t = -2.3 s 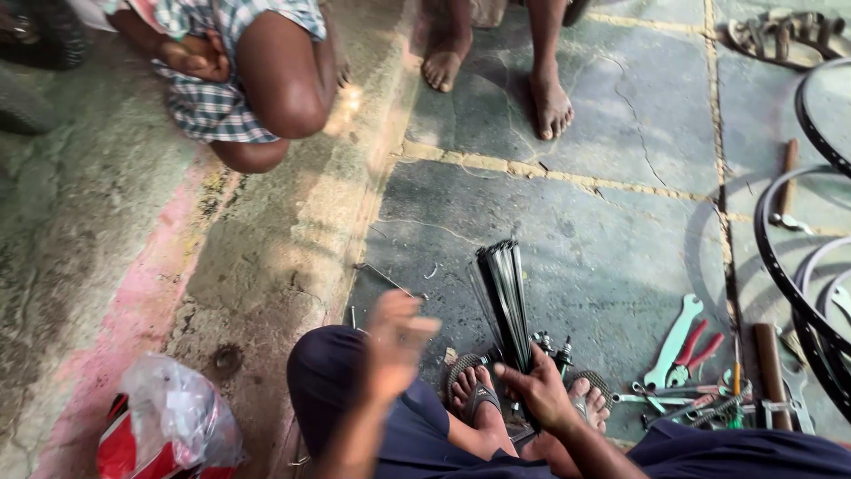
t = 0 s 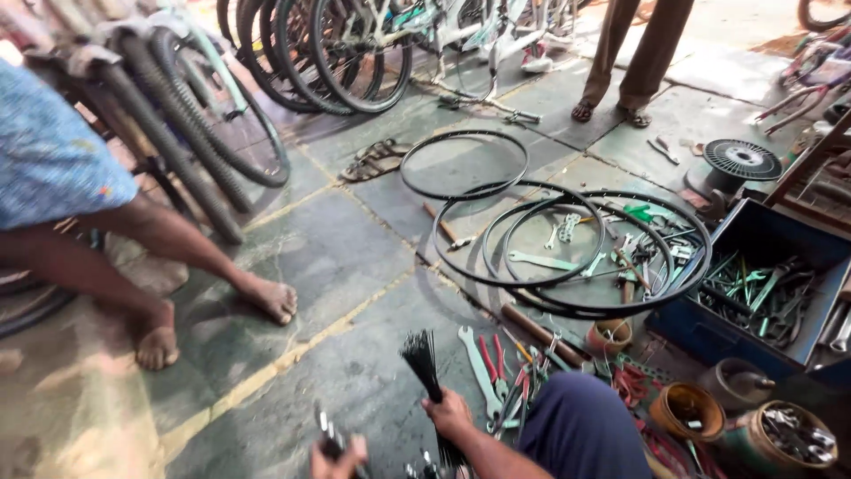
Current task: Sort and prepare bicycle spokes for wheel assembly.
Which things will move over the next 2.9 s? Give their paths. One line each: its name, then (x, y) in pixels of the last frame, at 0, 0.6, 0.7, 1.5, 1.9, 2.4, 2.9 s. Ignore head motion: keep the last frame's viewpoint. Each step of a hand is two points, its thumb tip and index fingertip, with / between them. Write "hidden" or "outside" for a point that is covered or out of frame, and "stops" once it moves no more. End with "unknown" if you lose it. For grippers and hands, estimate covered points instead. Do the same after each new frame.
large bundle of black spokes: (431, 389) (418, 423) stops
small bunch of black spokes: hidden hidden hidden hidden (441, 369) (401, 326) (378, 324)
black bicycle wheel hub: hidden (266, 432) (260, 426) (264, 415) (277, 419) (295, 428) (371, 439)
right hand: (422, 403)/(431, 406) (435, 434)/(446, 432) (438, 433)/(449, 428) (451, 415)/(454, 408) (434, 383)/(433, 387) (395, 336)/(394, 341) (373, 336)/(367, 340)

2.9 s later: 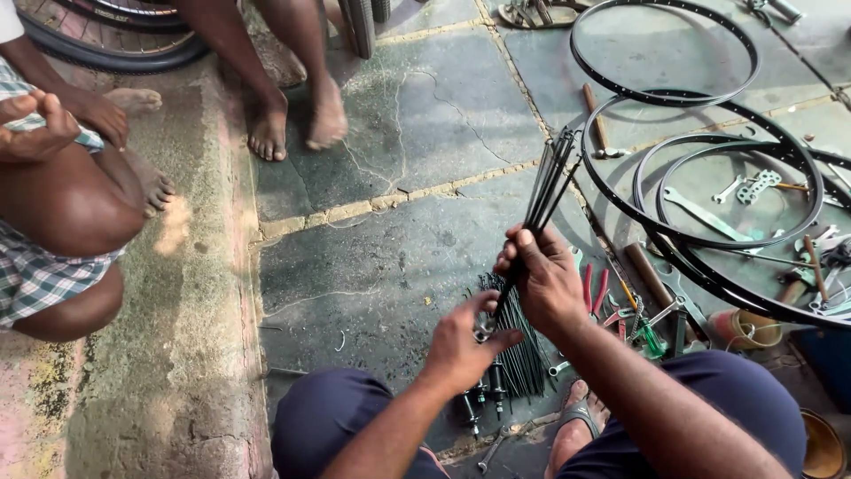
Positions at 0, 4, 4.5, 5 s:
small bunch of black spokes: (535, 224) outside (625, 267) (597, 292)
right hand: (525, 235)/(513, 236) outside (591, 257)/(584, 251) (565, 286)/(556, 288)

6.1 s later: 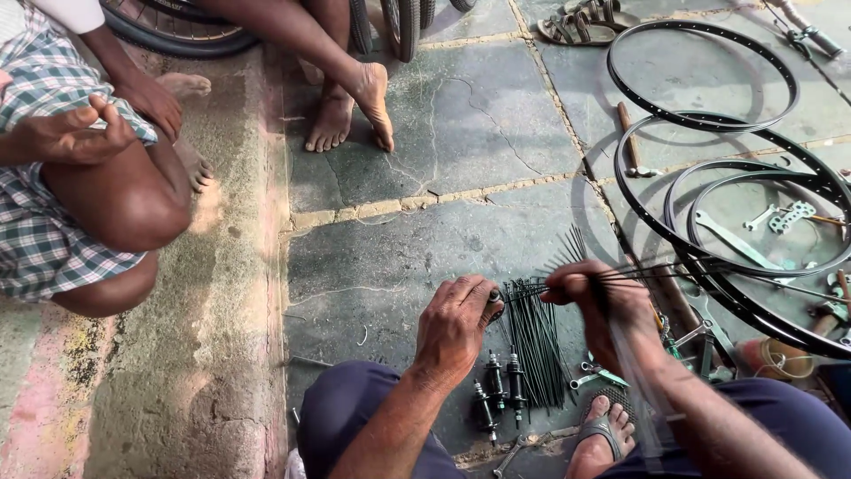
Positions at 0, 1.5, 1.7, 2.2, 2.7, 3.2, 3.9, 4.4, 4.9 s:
small bunch of black spokes: (601, 285) (556, 296) (556, 295) (558, 294) (562, 295) (561, 297) (517, 307) (533, 294) (515, 305)
black bicycle wheel hub: (488, 305) (458, 303) (450, 302) (446, 299) (445, 300) (448, 303) (452, 306) stops
left hand: (501, 304)/(492, 284) (460, 299)/(461, 284) (457, 298)/(455, 283) (453, 298)/(452, 284) (451, 300)/(451, 285) (452, 301)/(453, 287) (455, 307)/(458, 289) stops
right hand: (568, 276)/(554, 279) (527, 297)/(519, 305) (529, 296)/(522, 305) (533, 293)/(525, 302) (536, 294)/(528, 303) (532, 293)/(522, 300) (490, 305)/(485, 302) (508, 290)/(500, 281) (494, 298)/(487, 289)

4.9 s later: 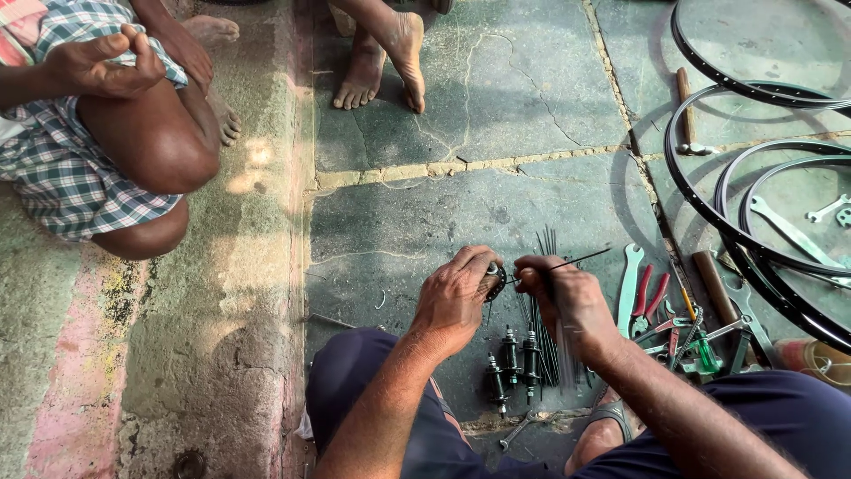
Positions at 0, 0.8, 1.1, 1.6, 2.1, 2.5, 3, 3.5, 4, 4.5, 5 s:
small bunch of black spokes: (552, 282) (589, 264) (587, 263) (608, 263) (595, 262) (589, 268) (583, 282) (581, 270) (597, 279) (566, 269) (576, 262)
right hand: (530, 273)/(522, 262) (560, 254)/(549, 254) (561, 254)/(549, 252) (573, 252)/(564, 244) (563, 253)/(551, 242) (556, 257)/(545, 249) (549, 263)/(544, 262) (543, 257)/(537, 255) (556, 266)/(545, 251) (539, 264)/(529, 250) (554, 259)/(543, 252)

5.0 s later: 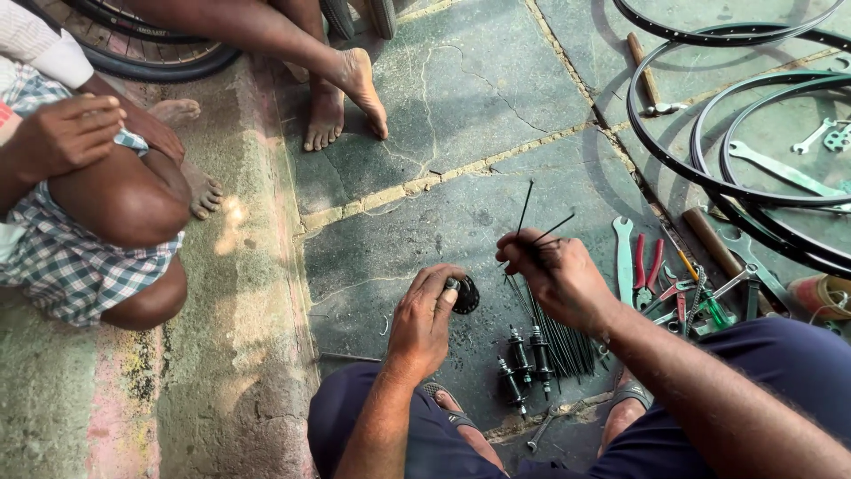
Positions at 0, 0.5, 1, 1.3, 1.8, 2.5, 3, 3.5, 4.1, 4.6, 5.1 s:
small bunch of black spokes: (531, 249) (521, 256) (540, 255) (544, 247) (525, 252) (558, 262) (541, 249) (539, 267) (551, 226) (591, 242) (587, 217)
left hand: (452, 286)/(461, 274) (457, 288)/(463, 275) (453, 288)/(461, 275) (453, 286)/(461, 274) (456, 289)/(464, 275) (453, 288)/(462, 275) (455, 289)/(464, 277) (457, 292)/(465, 277) (470, 288)/(453, 277) stops
right hand: (507, 252)/(499, 247) (491, 251)/(487, 259) (508, 253)/(505, 248) (513, 245)/(510, 249) (498, 252)/(493, 254) (520, 255)/(512, 237) (514, 249)/(503, 235) (499, 252)/(498, 241) (533, 233)/(522, 235) (554, 225)/(543, 227) (573, 215)/(557, 214)

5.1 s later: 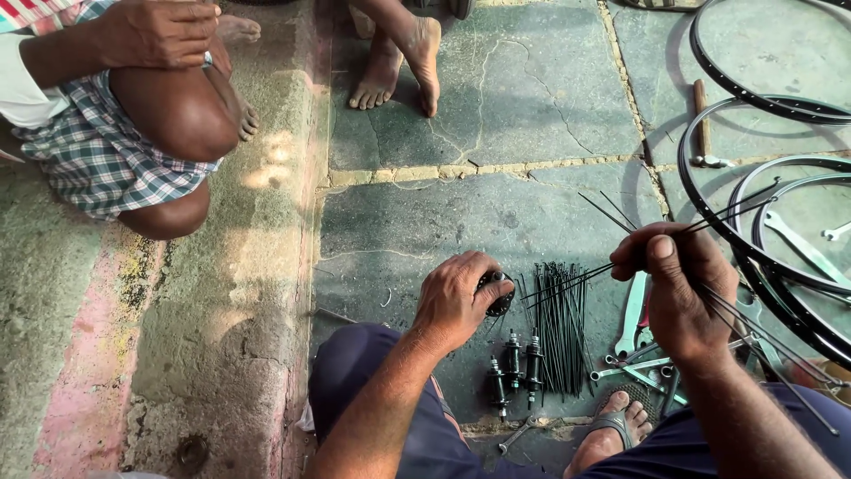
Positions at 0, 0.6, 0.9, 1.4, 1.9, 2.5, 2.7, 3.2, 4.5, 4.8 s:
small bunch of black spokes: (672, 250) (639, 256) (633, 251) (641, 257) (650, 258) (661, 259) (665, 259) (639, 242) (585, 255) (630, 222)
black bicycle wheel hub: (496, 293) (496, 295) (498, 297) (507, 291) (490, 314) (500, 300) (512, 296) (514, 290) stops
left hand: (512, 285)/(495, 275) (513, 284)/(493, 279) (516, 283)/(494, 279) (523, 285)/(501, 281) (500, 302)/(499, 284) (502, 300)/(500, 279) (523, 291)/(514, 272) (530, 286)/(515, 275) (530, 285)/(518, 272) (529, 284)/(518, 268)
right hand: (660, 244)/(637, 239) (622, 252)/(603, 247) (614, 248)/(595, 249) (618, 247)/(594, 240) (533, 301)/(548, 299) (578, 296)/(563, 291) (630, 240)/(611, 236) (606, 232)/(595, 228) (561, 253)/(557, 254) (609, 220)/(577, 248)

